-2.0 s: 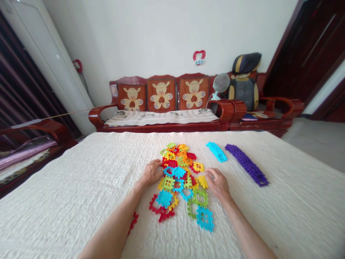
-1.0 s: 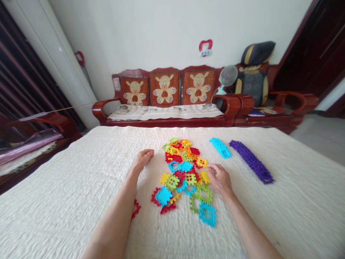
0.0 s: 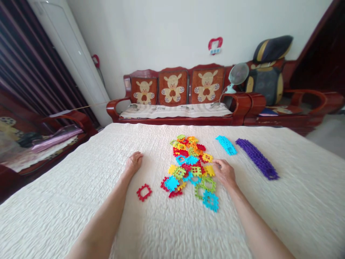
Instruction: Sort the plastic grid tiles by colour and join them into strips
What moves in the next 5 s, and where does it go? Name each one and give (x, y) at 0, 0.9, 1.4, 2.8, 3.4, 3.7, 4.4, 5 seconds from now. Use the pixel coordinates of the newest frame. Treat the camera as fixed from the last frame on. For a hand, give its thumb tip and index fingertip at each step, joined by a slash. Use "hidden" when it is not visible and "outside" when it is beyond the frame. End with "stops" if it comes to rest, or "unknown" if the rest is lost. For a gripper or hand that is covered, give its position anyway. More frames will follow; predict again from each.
solid light blue square tile: (171, 183) (171, 183) hidden (197, 159) (200, 161) (204, 160) (224, 158) (233, 151)
red square frame tile: (144, 192) (144, 192) (157, 184) (183, 178) stops
left hand: (141, 157)/(144, 157) (127, 167)/(133, 164) (131, 165)/(136, 163) (174, 147)/(177, 146) stops
right hand: (215, 164)/(212, 162) (149, 199)/(144, 191) (155, 189)/(154, 182) (197, 155)/(194, 152) (201, 161)/(197, 155) (207, 154)/(204, 151) (225, 163)/(224, 155) (231, 152)/(235, 146)

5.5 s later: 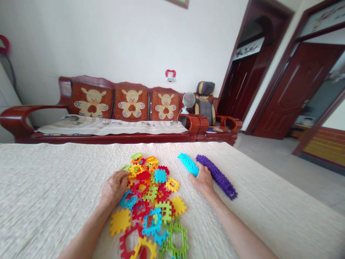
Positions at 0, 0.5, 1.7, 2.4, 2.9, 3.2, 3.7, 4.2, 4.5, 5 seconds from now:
solid light blue square tile: (194, 170) (194, 170) (189, 163) (191, 166) (191, 165) (191, 165) hidden hidden hidden hidden
solid light blue square tile: (161, 176) (161, 176) (161, 176) (161, 176) (161, 176) (161, 176) (161, 176) (164, 174) (190, 174) (188, 179)
right hand: (193, 173)/(197, 164) (193, 173)/(197, 164) (189, 167)/(194, 159) (191, 170)/(196, 161) (192, 169)/(195, 161) (190, 169)/(195, 159) (189, 169)/(194, 159) (164, 180)/(161, 168) (187, 177)/(188, 165) (186, 181)/(190, 171)

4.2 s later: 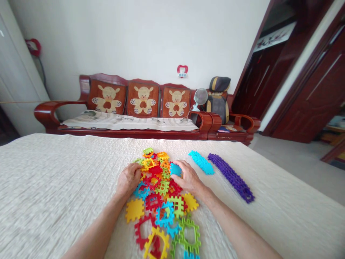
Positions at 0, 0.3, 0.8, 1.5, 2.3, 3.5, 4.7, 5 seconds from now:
solid light blue square tile: (176, 170) (202, 172) (200, 177) (209, 170) (207, 169) hidden hidden hidden
light blue window tile: (165, 214) (165, 214) (165, 214) (165, 214) (165, 214) (167, 204) (210, 172) (210, 173)
right hand: (175, 175)/(173, 164) (199, 175)/(200, 163) (198, 179)/(202, 168) (208, 174)/(211, 165) (206, 172)/(212, 163) (175, 202)/(168, 200) (209, 176)/(211, 164) (210, 176)/(212, 164)

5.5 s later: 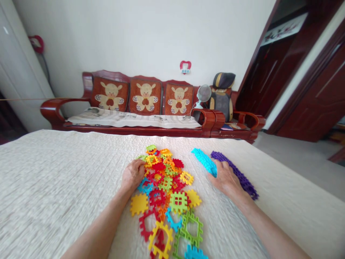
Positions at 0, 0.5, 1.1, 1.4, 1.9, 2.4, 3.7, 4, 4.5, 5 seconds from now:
light blue round-hole tile: (146, 186) (146, 186) (144, 185) (177, 172) (202, 188) (206, 176) (216, 174) (208, 172) hidden hidden
left hand: (141, 166)/(146, 164) (137, 165)/(143, 163) (129, 164)/(135, 159) (130, 164)/(136, 160) (132, 165)/(137, 160) (132, 165)/(137, 160) (133, 164)/(136, 158) stops
right hand: (210, 172)/(214, 160) (182, 179)/(177, 177) (154, 185)/(147, 186) (183, 169)/(175, 166) (202, 183)/(206, 179) (205, 181)/(207, 170) (214, 175)/(218, 166) (204, 172)/(201, 163) (149, 154)/(148, 149) (155, 163)/(151, 164)

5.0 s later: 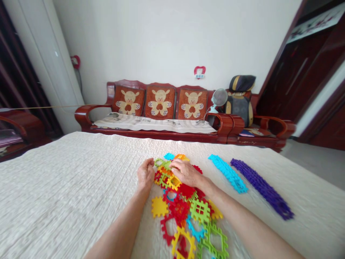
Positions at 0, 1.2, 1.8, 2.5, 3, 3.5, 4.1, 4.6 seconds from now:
solid light blue square tile: (169, 156) (234, 202) (239, 208) (244, 188) (241, 189) (242, 187) (245, 188) hidden
left hand: (150, 165)/(153, 160) (152, 165)/(154, 161) (152, 167)/(153, 162) (152, 167)/(153, 162) (151, 166)/(153, 161) (148, 173)/(152, 167) (151, 182)/(156, 175) (150, 182)/(156, 175)
right hand: (173, 167)/(169, 167) (243, 207)/(233, 199) (239, 216)/(232, 196) (240, 190)/(243, 179) (236, 189)/(242, 177) (239, 191)/(239, 179) (242, 189)/(240, 181) (231, 191)/(223, 184)

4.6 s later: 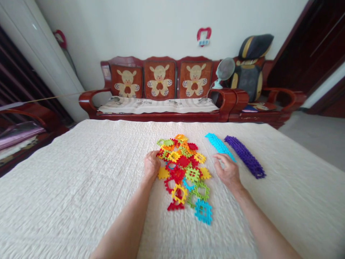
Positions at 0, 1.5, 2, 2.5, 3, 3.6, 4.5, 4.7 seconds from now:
light blue open frame tile: (171, 166) (170, 167) (189, 154) (220, 167) (221, 168) (231, 159) stops
right hand: (217, 161)/(213, 157) (174, 172)/(171, 170) (194, 152)/(190, 150) (218, 166)/(221, 160) (218, 170)/(222, 164) (230, 163)/(232, 154) stops

